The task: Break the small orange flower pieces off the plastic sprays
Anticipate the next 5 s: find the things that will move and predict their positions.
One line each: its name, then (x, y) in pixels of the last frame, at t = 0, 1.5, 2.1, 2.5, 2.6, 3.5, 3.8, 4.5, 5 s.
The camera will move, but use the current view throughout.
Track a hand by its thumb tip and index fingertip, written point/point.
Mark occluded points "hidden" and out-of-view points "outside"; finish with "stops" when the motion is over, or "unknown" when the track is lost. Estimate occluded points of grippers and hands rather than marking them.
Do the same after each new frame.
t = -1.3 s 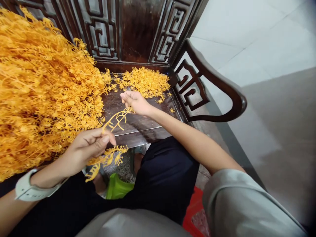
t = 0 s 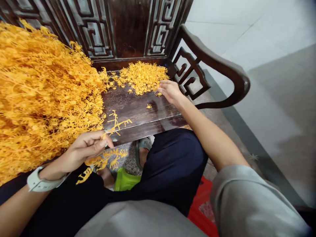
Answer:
orange plastic flower spray: (106, 142) (109, 142) (105, 141) (96, 144) (91, 128) (97, 107) (99, 104) (100, 123) (98, 124)
left hand: (104, 141)/(110, 150) (110, 137)/(115, 143) (108, 135)/(113, 140) (91, 111)/(94, 113) (82, 98)/(81, 100) (87, 102)/(87, 97) (96, 112)/(74, 92) (96, 125)/(83, 105) (94, 130)/(83, 106)
right hand: (159, 84)/(157, 82) (170, 103)/(171, 99) (161, 100)/(160, 94) (145, 100)/(146, 101) (129, 107)/(129, 107) (101, 75)/(108, 86) (106, 68)/(109, 80) (123, 66)/(126, 77) (129, 73)/(132, 80)

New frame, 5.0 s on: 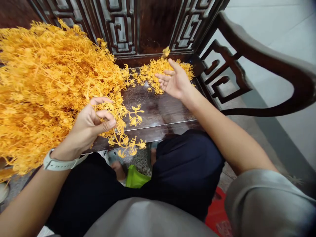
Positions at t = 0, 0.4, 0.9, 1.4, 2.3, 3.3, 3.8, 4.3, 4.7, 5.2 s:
orange plastic flower spray: (122, 124) (126, 111) (130, 110) (142, 114) (171, 106) (167, 144) (169, 146) (147, 142) (148, 148) (153, 149)
small orange flower piece: hidden hidden (151, 83) (180, 45) hidden hidden hidden hidden hidden hidden
small orange flower piece: hidden hidden hidden hidden hidden (210, 123) (214, 124) (199, 107) (192, 99) (228, 85)
small orange flower piece: hidden hidden hidden hidden hidden (193, 144) (195, 146) (155, 141) (163, 147) (167, 148)
left hand: (119, 129)/(110, 103) (125, 115)/(112, 97) (133, 122)/(118, 102) (144, 130)/(134, 121) (186, 99)/(169, 78) (167, 133)/(146, 124) (166, 132)/(142, 129) (144, 121)/(125, 117) (148, 124)/(132, 120) (154, 125)/(139, 121)
right hand: (155, 70)/(155, 77) (137, 79)/(131, 102) (146, 82)/(150, 74) (178, 48)/(187, 42) (212, 89)/(192, 94) (233, 99)/(217, 107) (257, 103)/(229, 102) unknown

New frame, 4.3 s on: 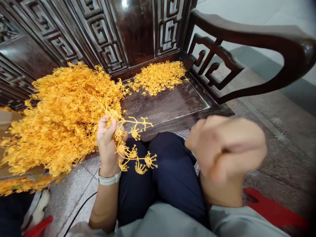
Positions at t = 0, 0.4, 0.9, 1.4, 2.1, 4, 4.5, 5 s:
orange plastic flower spray: (128, 135) (129, 139) (132, 140) (127, 131) (130, 130) (151, 117) (129, 109) (129, 101)
small orange flower piece: (172, 100) (170, 94) (183, 77) hidden hidden hidden hidden hidden
small orange flower piece: (135, 134) (141, 137) (144, 138) (139, 123) (156, 119) hidden hidden hidden
left hand: (120, 119)/(109, 119) (124, 121)/(114, 120) (127, 120)/(119, 120) (119, 117)/(111, 118) (130, 126)/(119, 121) unknown

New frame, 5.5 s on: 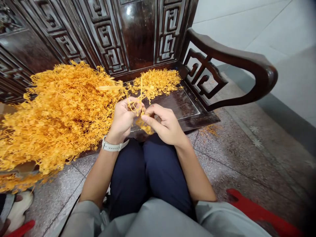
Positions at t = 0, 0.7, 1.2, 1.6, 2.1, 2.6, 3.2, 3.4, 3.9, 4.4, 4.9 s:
orange plastic flower spray: (137, 107) (126, 99) (131, 105) (130, 102) (129, 107) (128, 110) (131, 111) (130, 116) (125, 115) (129, 117) (130, 121)
small orange flower piece: hidden hidden hidden (150, 116) (191, 192) hidden hidden hidden hidden hidden hidden
small orange flower piece: hidden hidden hidden hidden hidden hidden (145, 125) (141, 133) (160, 171) hidden hidden
left hand: (146, 106)/(141, 106) (128, 90)/(128, 94) (137, 92)/(135, 94) (138, 93)/(136, 99) (125, 93)/(126, 97) (126, 96)/(125, 102) (124, 100)/(121, 103) (124, 107)/(118, 105) (110, 104)/(105, 107) (119, 99)/(115, 102) (129, 98)/(125, 103)
right hand: (143, 118)/(147, 122) (196, 130)/(176, 130) (146, 110)/(146, 107) (145, 116)/(149, 119) (198, 196)/(187, 183) (150, 112)/(154, 105) (147, 126)/(150, 128) (144, 136)/(148, 138) (169, 178)/(169, 174) (157, 107)/(155, 104) (149, 117)/(153, 118)

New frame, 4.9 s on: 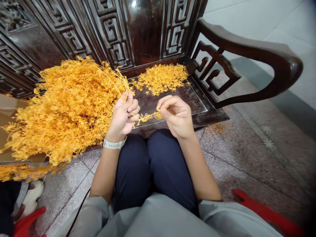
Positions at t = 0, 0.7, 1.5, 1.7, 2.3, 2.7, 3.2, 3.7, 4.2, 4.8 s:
orange plastic flower spray: (136, 115) (132, 121) (136, 119) (129, 120) (132, 123) (131, 118) (128, 123) (128, 122) (139, 91) (148, 93)
small orange flower piece: (159, 115) (209, 172) hidden hidden hidden hidden hidden hidden hidden hidden
small orange flower piece: hidden hidden (161, 118) (217, 117) (182, 27) hidden hidden hidden hidden hidden
left hand: (136, 92)/(132, 97) (126, 97)/(125, 100) (126, 98)/(124, 102) (120, 99)/(118, 104) (123, 98)/(122, 102) (121, 101)/(118, 102) (118, 101)/(115, 106) (115, 100)/(113, 104) (124, 78)/(116, 74) (138, 71)/(131, 67)
right hand: (156, 112)/(160, 113) (208, 155)/(198, 154) (157, 119)/(159, 121) (208, 120)/(199, 125) (174, 100)/(175, 98) (146, 123)/(147, 125) (148, 149)/(151, 161) unknown

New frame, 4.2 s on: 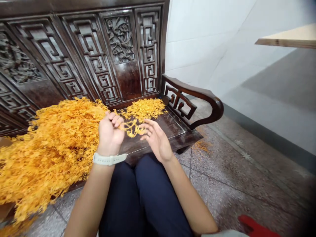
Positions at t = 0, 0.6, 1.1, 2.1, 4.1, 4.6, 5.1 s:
orange plastic flower spray: (124, 125) (131, 126) (123, 119) (119, 121) (207, 116) hidden hidden
small orange flower piece: hidden (137, 146) (168, 120) hidden hidden hidden hidden
left hand: (113, 116)/(107, 116) (124, 111)/(118, 109) (117, 114)/(111, 113) (111, 114)/(107, 114) (134, 113)/(135, 113) (139, 115)/(142, 116) (110, 131)/(109, 131)
right hand: (151, 129)/(145, 123) (139, 143)/(143, 154) (165, 143)/(145, 147) (172, 234)/(173, 219) (229, 113)/(225, 122) (197, 156)/(196, 158) unknown

